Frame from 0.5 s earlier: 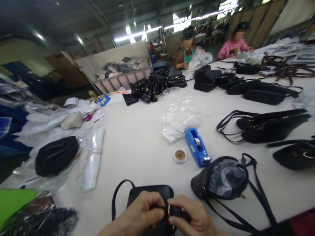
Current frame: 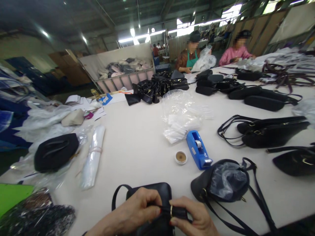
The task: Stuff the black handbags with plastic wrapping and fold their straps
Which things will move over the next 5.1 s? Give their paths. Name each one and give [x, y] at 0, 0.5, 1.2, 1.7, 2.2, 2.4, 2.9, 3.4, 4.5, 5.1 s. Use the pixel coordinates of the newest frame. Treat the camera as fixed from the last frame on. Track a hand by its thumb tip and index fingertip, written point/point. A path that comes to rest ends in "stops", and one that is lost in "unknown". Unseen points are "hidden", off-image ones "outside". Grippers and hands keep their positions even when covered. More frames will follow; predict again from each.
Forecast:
black handbag with gold-buckled strap: [150, 206] [156, 222] [152, 230] [152, 234] [153, 231] [154, 227] [155, 224] [149, 222] [152, 219] [158, 208]
left hand: [161, 215]/[160, 217] [164, 214]/[162, 212] [175, 216]/[175, 212] [174, 208]/[174, 205] [169, 208]/[169, 205] [167, 211]/[166, 207] [162, 203]/[164, 200] [174, 220]/[174, 216] outside outside
right hand: [172, 224]/[168, 209] [179, 216]/[176, 204] [180, 209]/[178, 206] [194, 191]/[192, 183] [192, 175]/[187, 172] [192, 173]/[194, 161] [176, 208]/[181, 215] [181, 204]/[164, 195] [171, 190]/[175, 189] [179, 166]/[184, 163]

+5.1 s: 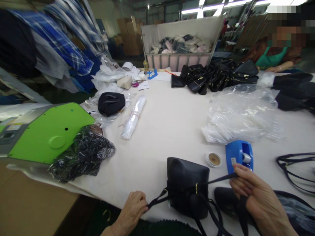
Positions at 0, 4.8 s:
black handbag with gold-buckled strap: [188, 187] [173, 178]
left hand: [147, 207]/[145, 211] [159, 168]/[173, 167]
right hand: [235, 167]/[237, 168] [281, 180]/[277, 156]

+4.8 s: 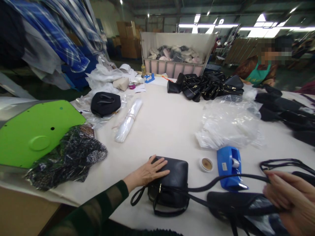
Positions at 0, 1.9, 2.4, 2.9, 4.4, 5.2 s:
black handbag with gold-buckled strap: [169, 182] [156, 179] [158, 175] [160, 172] [158, 171] [160, 180]
left hand: [154, 172]/[168, 171] [146, 153]/[148, 157] unknown

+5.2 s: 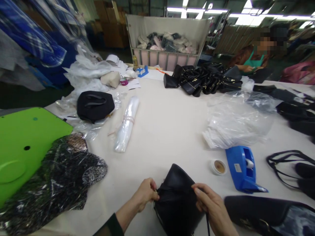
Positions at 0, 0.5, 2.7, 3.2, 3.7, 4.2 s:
black handbag with gold-buckled strap: [178, 200] [177, 204] [176, 201] [184, 204] [172, 189] [153, 175]
left hand: [155, 200]/[156, 189] [149, 198]/[147, 199] [145, 197]/[152, 191] [172, 225]/[181, 203] [166, 163]/[164, 168] [139, 156]/[141, 154]
right hand: [196, 186]/[192, 187] [185, 197]/[182, 199] unknown

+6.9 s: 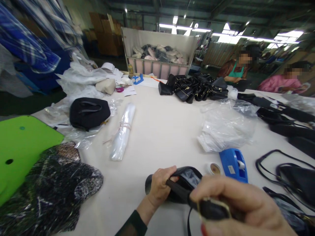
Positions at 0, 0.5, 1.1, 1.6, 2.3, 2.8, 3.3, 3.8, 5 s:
black handbag with gold-buckled strap: [177, 185] [169, 189] [171, 193] [174, 197] [162, 195] [160, 193] [161, 195] [165, 197] [162, 189]
left hand: [175, 177]/[176, 169] [150, 181]/[151, 173] [160, 209]/[160, 177] [173, 181]/[167, 184] [158, 165]/[161, 157] [129, 141]/[138, 148] [139, 141]/[139, 154] [170, 174]/[164, 170] [130, 143]/[132, 155]
right hand: [203, 203]/[198, 188] [193, 229]/[186, 226] [188, 206]/[185, 207] [215, 202]/[210, 195] [158, 180]/[156, 186] unknown

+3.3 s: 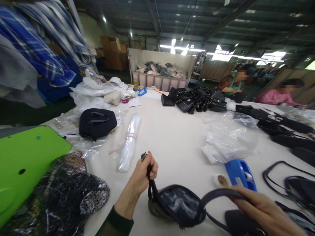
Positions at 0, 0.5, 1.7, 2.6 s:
black handbag with gold-buckled strap: [176, 206] [180, 208] [176, 201] [185, 198]
left hand: [152, 151]/[151, 164] [185, 184]/[177, 180] [146, 153]/[145, 164] [172, 180]/[167, 172]
right hand: [222, 193]/[216, 194] [180, 166]/[177, 165] [194, 194]/[186, 188] [162, 184]/[156, 178]

